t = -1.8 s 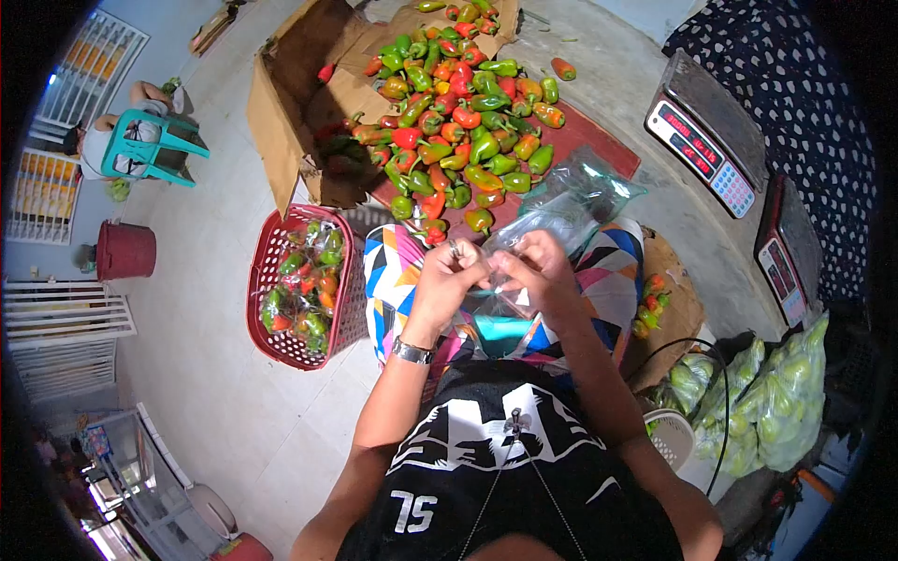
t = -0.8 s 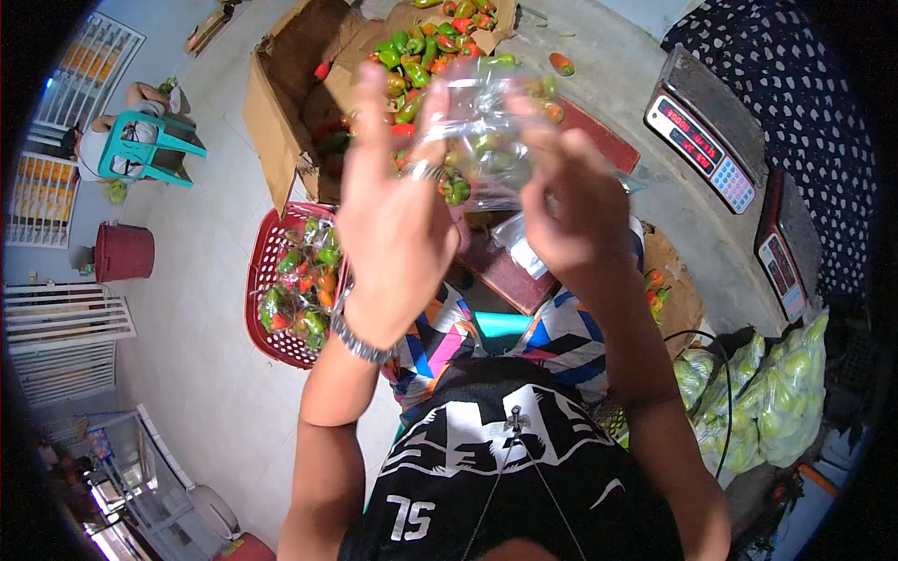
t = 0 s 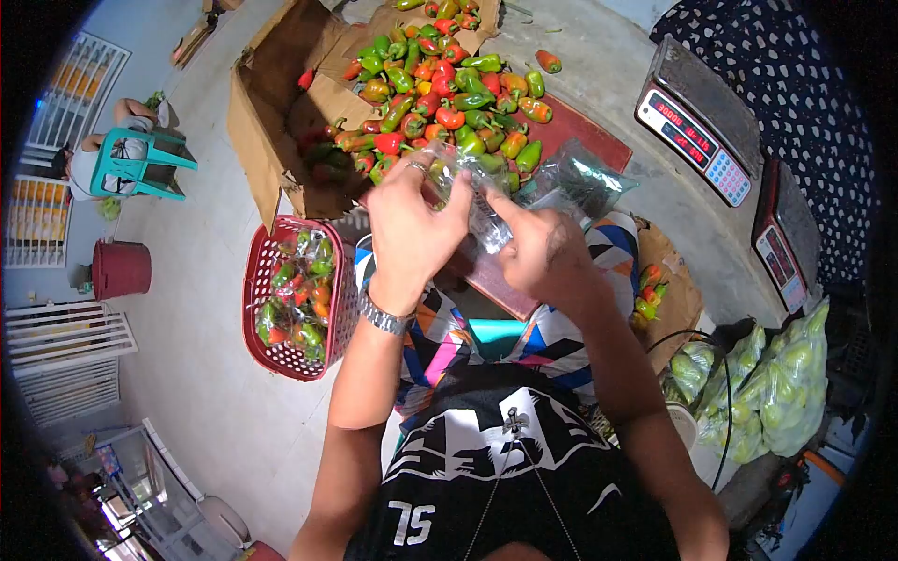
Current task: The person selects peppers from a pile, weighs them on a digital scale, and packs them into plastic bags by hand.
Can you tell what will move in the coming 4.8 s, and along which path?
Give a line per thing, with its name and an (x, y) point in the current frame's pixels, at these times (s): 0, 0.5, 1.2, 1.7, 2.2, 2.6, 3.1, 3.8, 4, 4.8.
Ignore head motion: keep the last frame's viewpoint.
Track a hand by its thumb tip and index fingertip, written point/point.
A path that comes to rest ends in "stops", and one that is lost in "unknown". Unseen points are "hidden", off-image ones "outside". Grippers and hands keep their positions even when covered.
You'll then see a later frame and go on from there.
clear plastic bag: (474, 196) (496, 173) (484, 165) (474, 177) (402, 236) (402, 246) (396, 251) (347, 260) (274, 278) (317, 260)
left hand: (461, 178)/(437, 148) (451, 177)/(452, 166) (453, 234)/(456, 181) (434, 250)/(444, 177) (367, 317)/(346, 270) (377, 312)/(355, 259) (368, 315)/(350, 269) (334, 323)/(298, 290) (264, 344)/(218, 322) (318, 324)/(284, 286)
right hand: (526, 251)/(498, 197) (525, 175)/(532, 164) (536, 210)/(540, 188) (517, 246)/(494, 214) (705, 197)/(728, 179) (708, 202)/(730, 183) (707, 191)/(724, 175) (496, 158)/(480, 138) (481, 163)/(458, 141) (374, 160)/(377, 132)

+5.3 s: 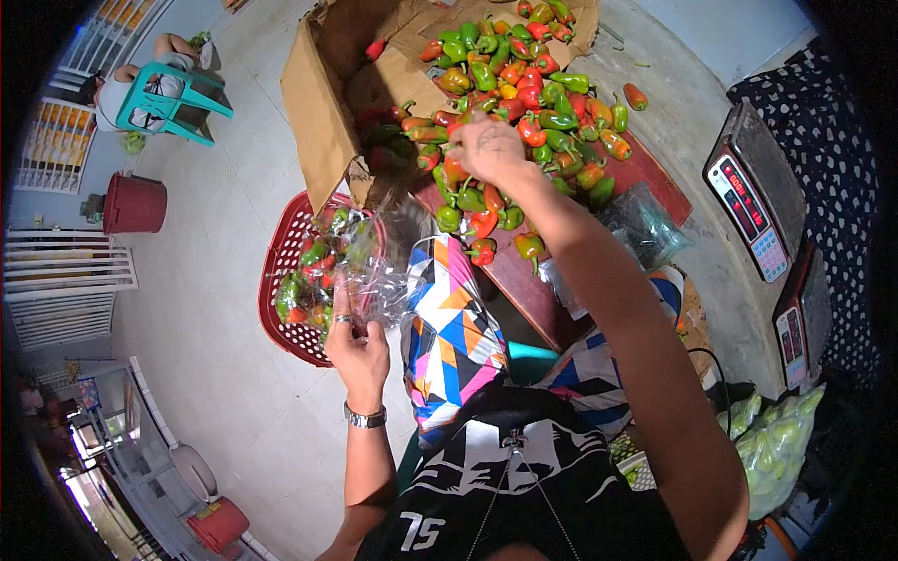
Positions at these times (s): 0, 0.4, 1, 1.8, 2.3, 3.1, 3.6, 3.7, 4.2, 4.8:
clear plastic bag: (376, 259) (415, 256) (440, 257) (437, 259) (441, 257) (438, 258) (446, 266) (448, 269) (440, 264) (445, 262)
orange-green pepper: hidden (645, 130) (775, 174) stops
small red pepper: hidden (636, 152) (724, 175) (795, 204) stops
plump green pepper: hidden (661, 165) (745, 184) (805, 205) (797, 193) (787, 191) stops
red-orange pepper with green patch: (492, 129) (492, 129) (492, 129) (492, 129) (492, 129) (492, 129) (492, 129) (492, 129) (490, 130) (642, 149)
left hand: (368, 325)/(342, 278) (398, 316)/(377, 268) (417, 313)/(401, 267) (413, 312)/(395, 268) (412, 306)/(397, 259) (413, 311)/(397, 263) (433, 322)/(421, 269) (442, 323)/(429, 274) (444, 318)/(433, 277) (446, 315)/(436, 276)
right hand: (455, 143)/(460, 140) (656, 127)/(640, 132) (785, 172)/(790, 182) (816, 190)/(808, 197) (789, 193)/(805, 193) (783, 188)/(799, 183) (513, 164)/(509, 141) (495, 171)/(498, 149) (483, 140)/(504, 113) (639, 165)/(641, 158)

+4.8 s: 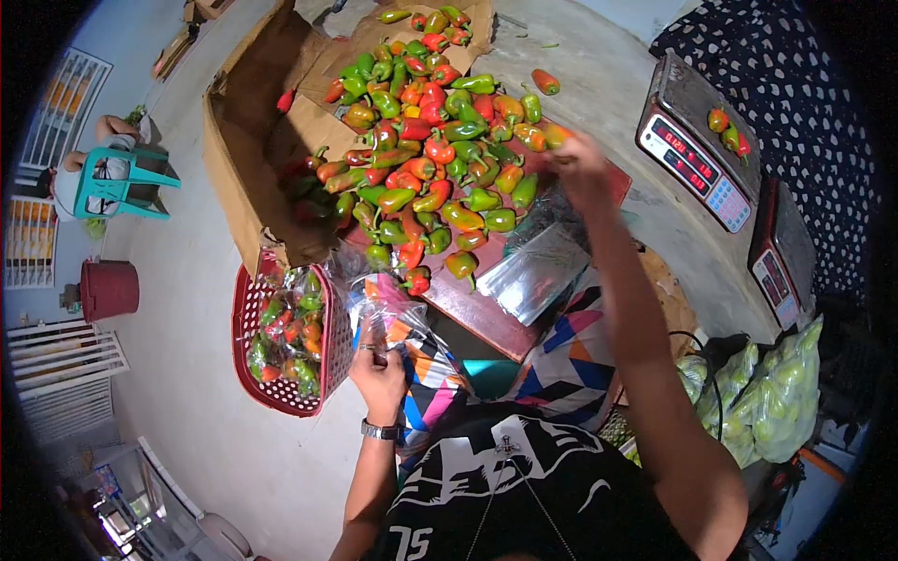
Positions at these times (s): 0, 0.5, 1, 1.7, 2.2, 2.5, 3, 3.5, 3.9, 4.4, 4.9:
red-orange pepper with green patch: (556, 135) (708, 116) stops
tapered green pepper: (525, 189) (525, 189) (525, 189) (525, 189) (525, 189) (525, 189) (522, 188) (643, 181) (709, 186) (741, 156) (748, 163)
small orange pepper: (508, 178) (508, 178) (508, 178) (508, 178) (508, 178) (508, 178) (508, 177) (532, 181) stops
right hand: (553, 153)/(555, 145) (699, 121)/(722, 113) (723, 114)/(746, 117) (630, 227)/(637, 229) (628, 226)/(635, 228) (627, 224)/(634, 226) (516, 202)/(537, 180) (646, 165)/(642, 157) (718, 168)/(701, 173) (735, 151)/(732, 157) (747, 160)/(752, 178)

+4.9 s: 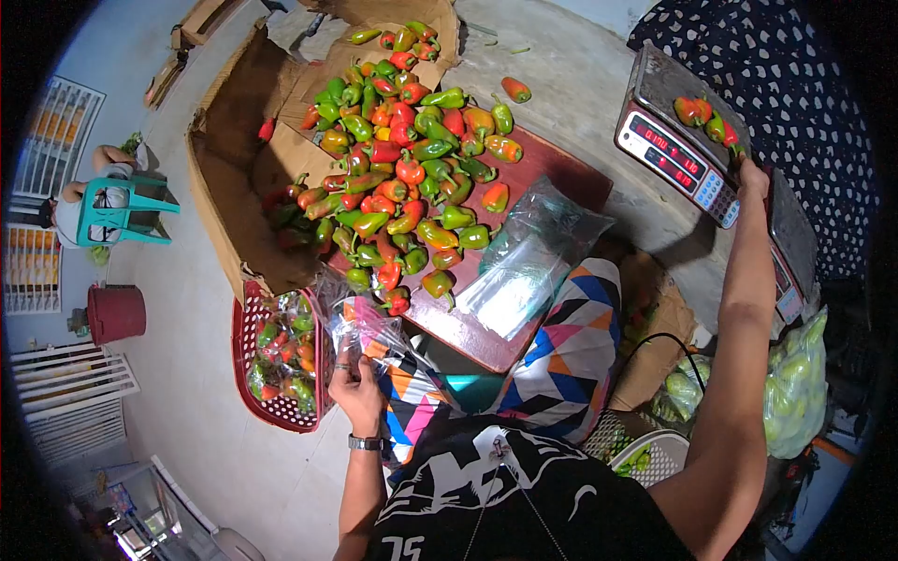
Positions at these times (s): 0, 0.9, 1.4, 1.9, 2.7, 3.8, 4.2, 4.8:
orange-green pepper: (702, 109) hidden hidden (709, 78) (734, 111) (691, 111) stops
red-orange pepper with green patch: (686, 111) (686, 111) (686, 111) (686, 111) (686, 111) (629, 104) (485, 207) (487, 215)
right hand: (737, 150)/(744, 168) (702, 89)/(714, 93) (695, 90)/(709, 94) (720, 64)/(720, 68) (733, 84)/(730, 94) (620, 116)/(627, 94) (481, 217)/(480, 190) (465, 255)/(462, 243)

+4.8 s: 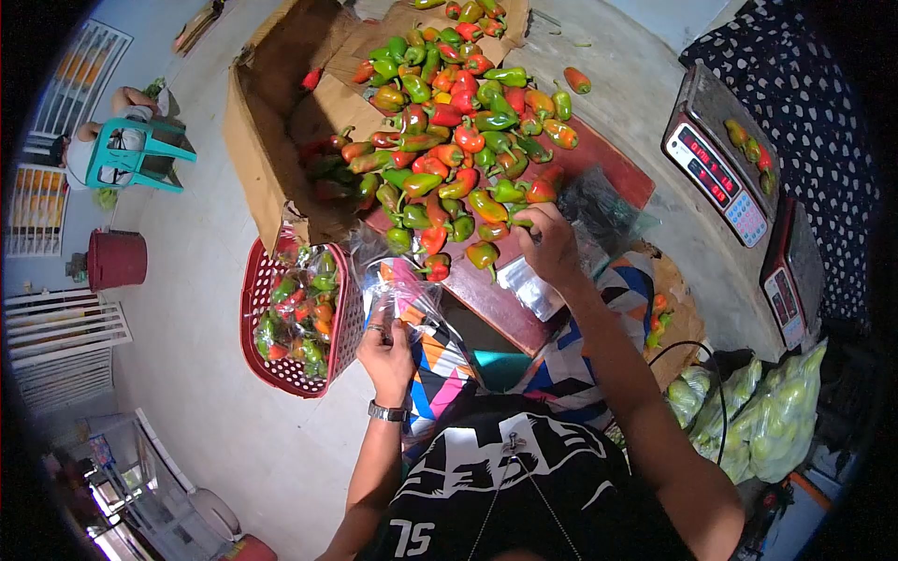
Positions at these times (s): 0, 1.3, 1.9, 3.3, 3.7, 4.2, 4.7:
tapered green pepper: (768, 181) (768, 181) (768, 181) (783, 223) (779, 247) (766, 237) (623, 152)
deep red pepper: (443, 115) (558, 114) (725, 128) stops
right hand: (520, 229)/(520, 216) (559, 99)/(546, 111) (723, 137)/(736, 119) (797, 226)/(787, 220) (791, 250)/(785, 243) (776, 222)/(775, 226) (613, 167)/(613, 157)

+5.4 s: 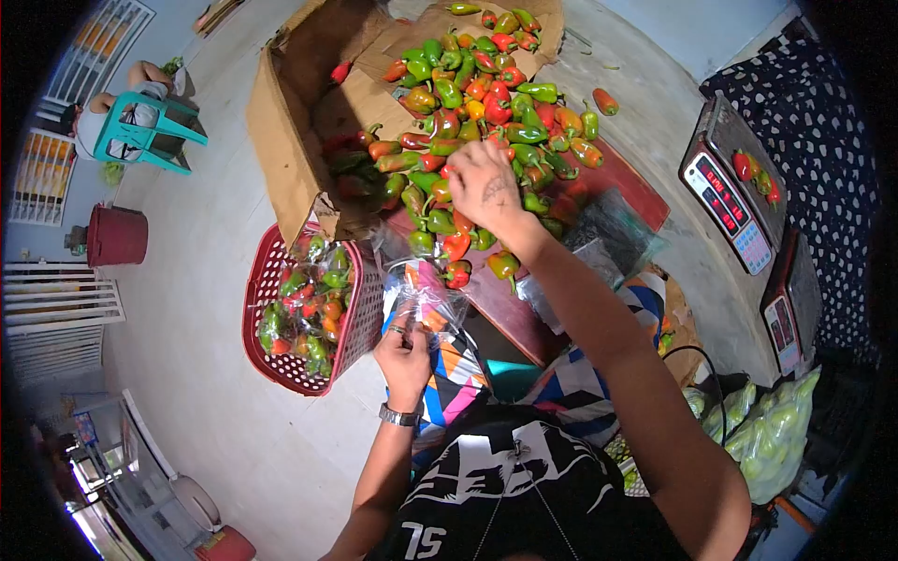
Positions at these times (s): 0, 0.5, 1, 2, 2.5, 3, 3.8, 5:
plump green pepper: (763, 182) (763, 182) (763, 182) (763, 182) (763, 182) (765, 178) (786, 179) (775, 174)
bright green pepper: (425, 181) (421, 176) (687, 131) (760, 197) stops
right hand: (450, 175)/(454, 163) (426, 189)/(439, 171) (693, 146)/(679, 152) (768, 211)/(779, 198) (770, 181)/(781, 191) (765, 174)/(782, 190) (803, 181)/(785, 161) (772, 170)/(784, 186)

